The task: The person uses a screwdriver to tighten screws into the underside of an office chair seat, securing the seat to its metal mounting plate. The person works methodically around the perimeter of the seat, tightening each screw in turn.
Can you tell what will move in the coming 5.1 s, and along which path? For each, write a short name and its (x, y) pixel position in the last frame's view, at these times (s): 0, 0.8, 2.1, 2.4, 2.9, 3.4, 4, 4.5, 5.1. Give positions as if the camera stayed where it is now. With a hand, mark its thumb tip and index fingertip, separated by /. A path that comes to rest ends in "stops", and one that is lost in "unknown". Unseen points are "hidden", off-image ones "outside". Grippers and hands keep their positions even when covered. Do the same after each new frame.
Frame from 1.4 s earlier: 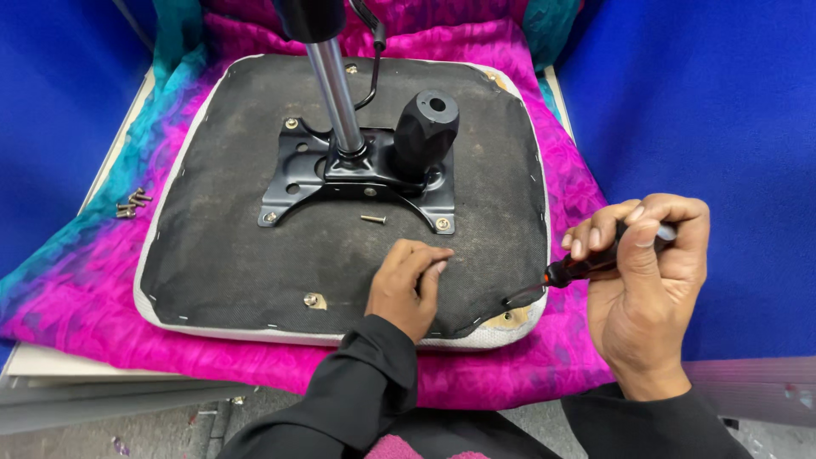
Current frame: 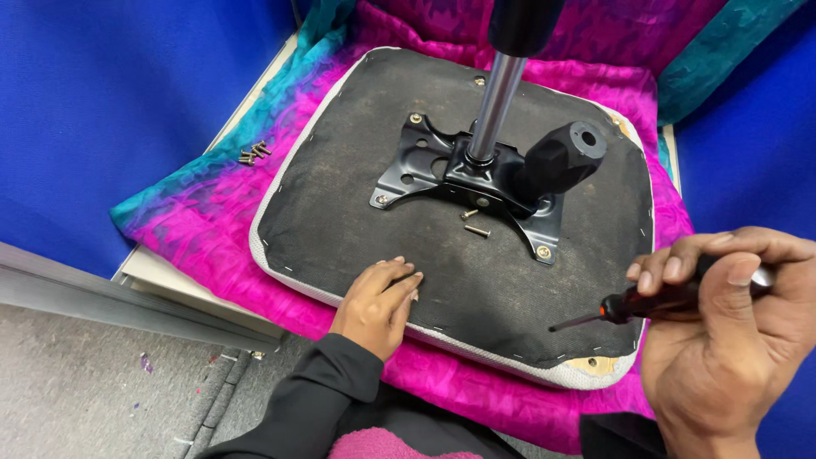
black and red screwdriver: (657, 301) (537, 285) (507, 240) (466, 232) (447, 239) (436, 241) (411, 224) (405, 235) (402, 239)
left hand: (407, 292)/(417, 273) (401, 295)/(419, 281) (409, 289)/(396, 264) (407, 289)/(399, 269) (405, 289)/(398, 270) (403, 288)/(396, 270) (400, 289)/(395, 273) (409, 288)/(395, 280) (410, 293)/(396, 283)
right hand: (736, 270)/(714, 277) (565, 252)/(561, 244) (568, 218)/(568, 203) (497, 208)/(504, 194) (471, 217)/(480, 204) (447, 220)/(452, 206) (431, 203)/(421, 184) (406, 218)/(408, 203) (421, 211)/(396, 203)

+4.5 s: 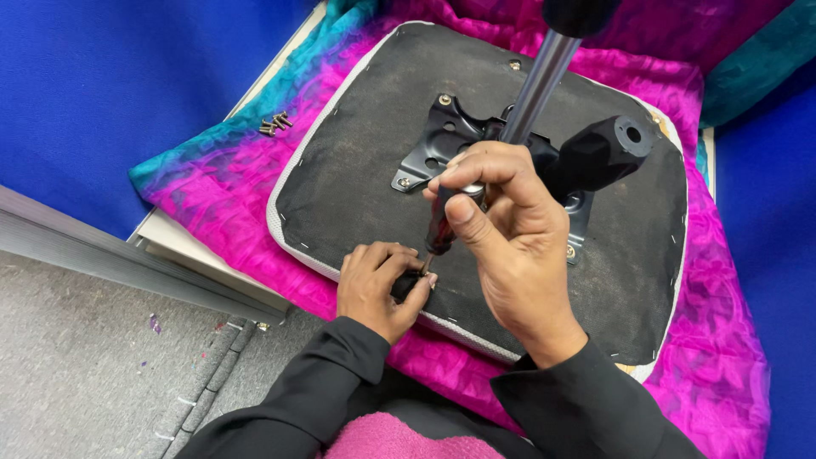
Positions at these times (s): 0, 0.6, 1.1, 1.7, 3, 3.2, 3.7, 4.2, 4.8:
black and red screwdriver: (444, 224) (441, 229) (442, 233) (471, 228) (449, 230) (448, 222) (446, 210) (450, 214) (468, 210)
right hand: (447, 206)/(449, 191) (465, 200)/(436, 189) (461, 205)/(438, 187) (527, 172)/(481, 194) (488, 187)/(441, 207) (479, 167)/(442, 188) (490, 145)/(441, 168) (469, 141)/(448, 182) (470, 156)/(443, 177)

